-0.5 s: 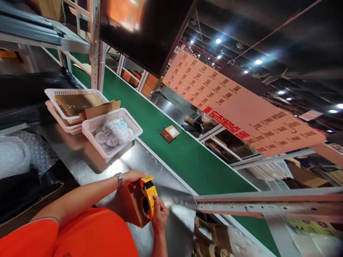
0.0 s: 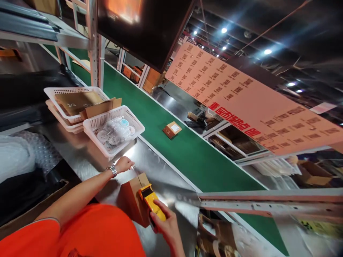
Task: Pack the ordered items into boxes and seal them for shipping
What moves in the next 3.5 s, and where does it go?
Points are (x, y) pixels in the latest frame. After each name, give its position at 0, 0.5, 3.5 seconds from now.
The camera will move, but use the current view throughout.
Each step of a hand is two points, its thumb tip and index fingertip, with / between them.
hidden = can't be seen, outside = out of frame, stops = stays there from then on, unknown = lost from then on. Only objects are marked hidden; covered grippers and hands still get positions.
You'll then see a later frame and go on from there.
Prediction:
right hand: (151, 209)/(152, 200) (149, 207)/(150, 200) (137, 176)/(138, 173)

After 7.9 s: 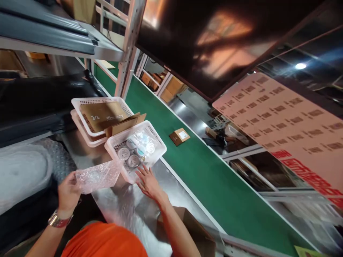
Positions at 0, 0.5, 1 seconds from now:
small brown cardboard box: (186, 230) (186, 230) (172, 222)
bubble wrap pouch: (98, 176) (106, 188) (116, 190)
left hand: (85, 178)/(83, 174) (97, 177)/(98, 177) (113, 179)/(116, 180)
right hand: (137, 182)/(135, 173) (180, 192)/(174, 191) (188, 216)/(185, 214)

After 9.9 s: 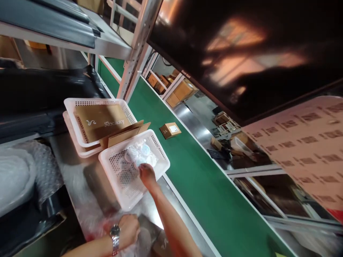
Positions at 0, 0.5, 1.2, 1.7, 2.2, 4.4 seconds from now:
bubble wrap pouch: (143, 234) (143, 236) outside stops
bubble wrap pouch: (137, 154) (133, 171) (148, 211) (119, 233) (116, 227) outside
round jar with blue lid: (139, 163) (139, 163) (139, 163) (139, 163) (139, 163) (110, 243)
left hand: (141, 233)/(137, 237) (139, 234)/(140, 233) (129, 214)/(129, 195) (113, 219)/(113, 216) (102, 217)/(104, 210) (105, 220)/(106, 225)
right hand: (140, 171)/(137, 170) (146, 180)/(146, 183) (139, 220)/(137, 210) (120, 248)/(117, 234) (121, 223)/(132, 211) outside/(113, 231)

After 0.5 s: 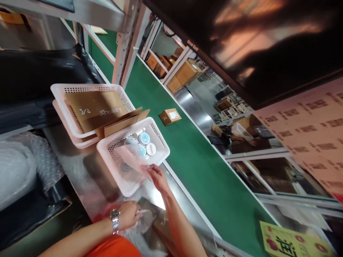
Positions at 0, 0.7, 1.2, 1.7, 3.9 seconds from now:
bubble wrap pouch: (144, 218) outside stops
bubble wrap pouch: (132, 161) (148, 201) (119, 222) (116, 216) (98, 253)
round jar with blue lid: (141, 151) (141, 151) (141, 151) (141, 151) (113, 227)
left hand: (141, 216)/(141, 215) (129, 202)/(129, 184) (114, 207)/(114, 204) (103, 205)/(105, 198) (107, 207)/(109, 211)
right hand: (146, 169)/(146, 171) (139, 207)/(137, 198) (122, 233)/(119, 219) (121, 211)/(132, 199) (108, 239)/(115, 216)

